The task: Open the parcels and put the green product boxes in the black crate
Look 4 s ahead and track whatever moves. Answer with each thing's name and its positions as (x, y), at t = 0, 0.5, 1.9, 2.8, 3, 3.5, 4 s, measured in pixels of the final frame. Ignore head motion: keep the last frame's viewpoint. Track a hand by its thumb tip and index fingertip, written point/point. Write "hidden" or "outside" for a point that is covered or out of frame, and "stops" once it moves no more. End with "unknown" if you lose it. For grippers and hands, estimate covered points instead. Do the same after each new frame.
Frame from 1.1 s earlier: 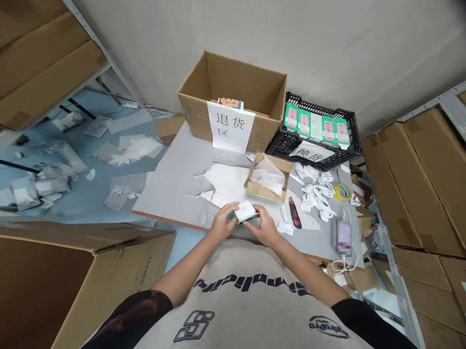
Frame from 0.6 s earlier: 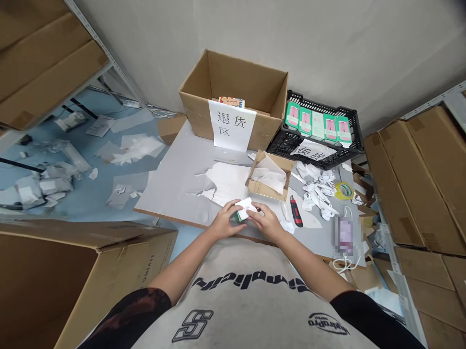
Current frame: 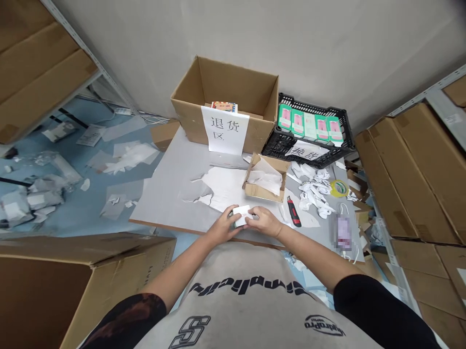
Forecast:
green and white product box: (242, 216) (241, 213) (291, 108) stops
small cardboard parcel with white paper: (265, 178) (265, 178) (265, 178) (264, 180) (286, 175) (391, 193) hidden
left hand: (240, 228)/(243, 217) (235, 223)/(239, 205) (293, 111)/(291, 105) (246, 173)/(248, 174) (270, 165)/(271, 164) (257, 195)/(261, 191) (231, 220)/(234, 209)
right hand: (244, 227)/(245, 221) (240, 225)/(246, 208) (294, 111)/(295, 109) (281, 186)/(278, 185) (308, 188)/(305, 187) (316, 215)/(312, 213) (269, 230)/(266, 225)

